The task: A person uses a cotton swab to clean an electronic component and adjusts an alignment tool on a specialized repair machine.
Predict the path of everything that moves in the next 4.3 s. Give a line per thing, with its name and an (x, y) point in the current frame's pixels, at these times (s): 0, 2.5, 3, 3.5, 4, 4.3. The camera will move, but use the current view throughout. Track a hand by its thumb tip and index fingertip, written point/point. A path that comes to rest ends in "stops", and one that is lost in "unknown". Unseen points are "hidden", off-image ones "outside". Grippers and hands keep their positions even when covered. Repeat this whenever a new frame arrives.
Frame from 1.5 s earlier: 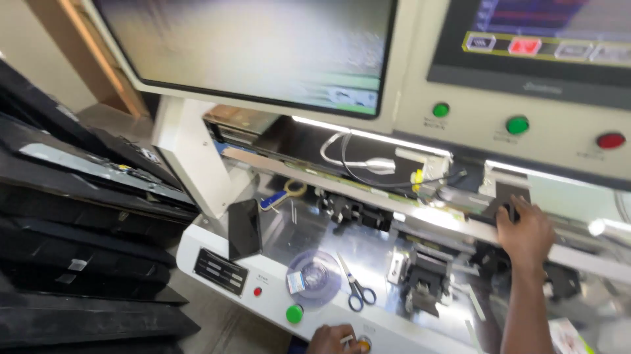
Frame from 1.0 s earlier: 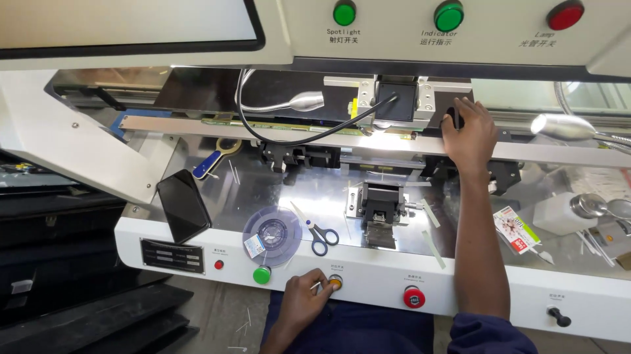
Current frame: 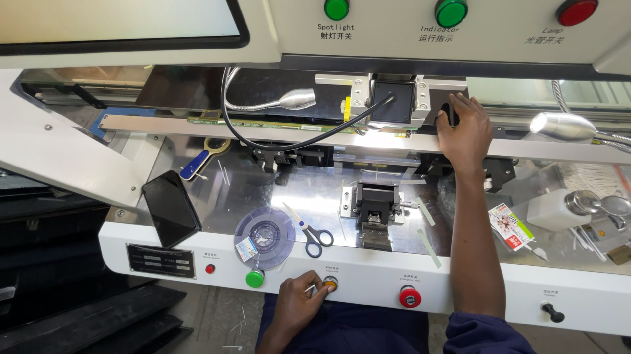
white cotton swab: (311, 289) hidden hidden (307, 296) (352, 331) (343, 317)
right hand: (442, 114)/(451, 97) (444, 109)/(454, 93) (444, 108)/(455, 91) (466, 107)/(480, 91) (469, 108)/(475, 92) (479, 114)/(479, 105)

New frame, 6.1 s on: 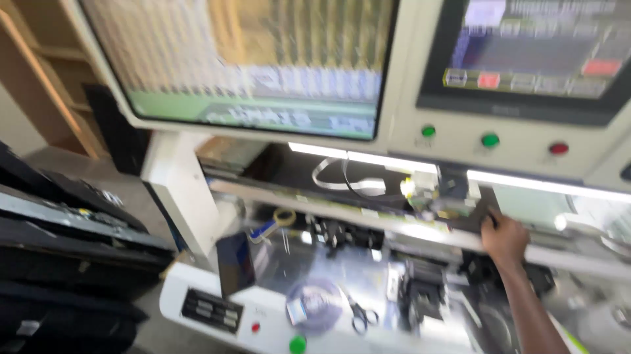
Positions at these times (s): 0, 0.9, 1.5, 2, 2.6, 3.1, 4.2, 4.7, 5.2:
left hand: outside (412, 230)/(421, 226) (410, 232)/(420, 223) (409, 235)/(419, 223) (409, 235)/(419, 223) (411, 231)/(413, 228) outside unknown
right hand: (488, 222)/(491, 210) (442, 234)/(442, 233) (446, 247)/(448, 255) (447, 244)/(453, 253) (446, 237)/(455, 250) (448, 232)/(445, 232) unknown

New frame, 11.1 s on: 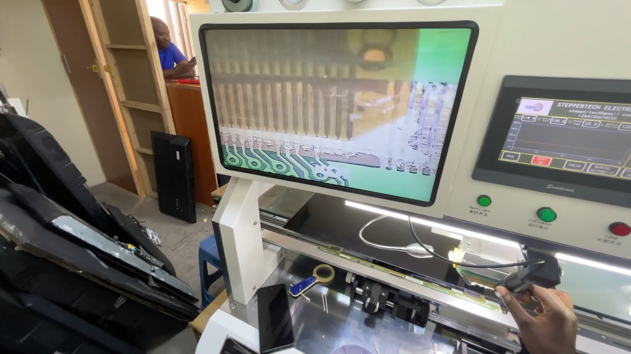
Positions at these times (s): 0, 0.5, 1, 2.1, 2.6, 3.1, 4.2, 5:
black alignment camera with lens tube: (535, 271) (541, 275) (542, 291) (548, 291) stops
pale translucent tape strip: hidden hidden outside outside outside outside (480, 313) (480, 305)
right hand: (501, 294)/(513, 300) (506, 296)/(513, 291) (523, 324)/(536, 306) outside outside outside (502, 322)/(507, 318) (509, 317)/(503, 319)

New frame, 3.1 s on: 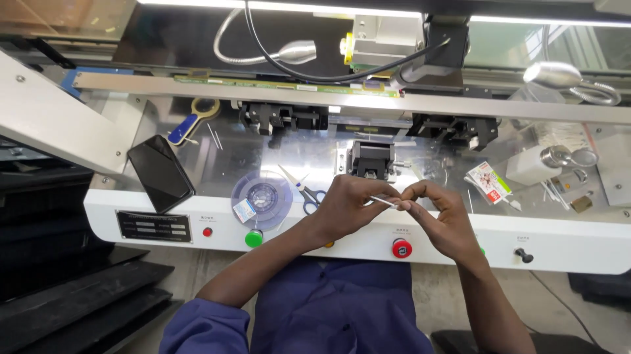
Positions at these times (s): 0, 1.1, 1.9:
pale translucent tape strip: (400, 204) (375, 93) (375, 86)
left hand: (396, 197)/(399, 193) (360, 90)/(360, 88) (356, 81)/(358, 83)
right hand: (401, 203)/(401, 203) (395, 97)/(400, 91) (401, 91)/(395, 96)

